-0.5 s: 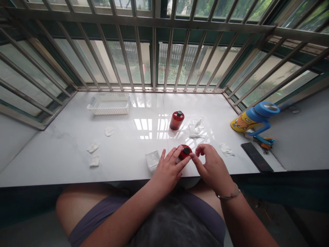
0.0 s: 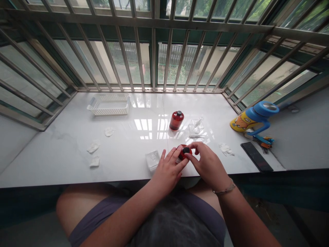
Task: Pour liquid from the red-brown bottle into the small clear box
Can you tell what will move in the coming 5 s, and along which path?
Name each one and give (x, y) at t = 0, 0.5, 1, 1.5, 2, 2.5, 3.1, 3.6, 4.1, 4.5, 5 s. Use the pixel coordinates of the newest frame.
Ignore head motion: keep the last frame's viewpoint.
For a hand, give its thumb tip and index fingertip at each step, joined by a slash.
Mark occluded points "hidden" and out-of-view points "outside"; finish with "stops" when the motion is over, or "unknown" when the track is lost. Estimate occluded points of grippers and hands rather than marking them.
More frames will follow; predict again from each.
red-brown bottle with white label and black cap: (184, 153) (184, 153) (201, 143) (207, 140) stops
small clear box lid: (195, 135) (195, 135) (195, 135) (195, 135) hidden hidden (159, 152) (153, 157) (152, 158) stops
left hand: (178, 172)/(190, 157) (178, 175)/(190, 160) (151, 175)/(155, 168) (152, 168)/(151, 154) stops
right hand: (188, 153)/(189, 149) (187, 154)/(187, 147) (206, 140)/(212, 134) (209, 139)/(213, 132) (193, 139)/(189, 138) (188, 137)/(184, 137) (163, 156)/(169, 149) (157, 160)/(159, 153) (157, 164)/(162, 153) (153, 171)/(162, 151) (155, 168)/(162, 157)

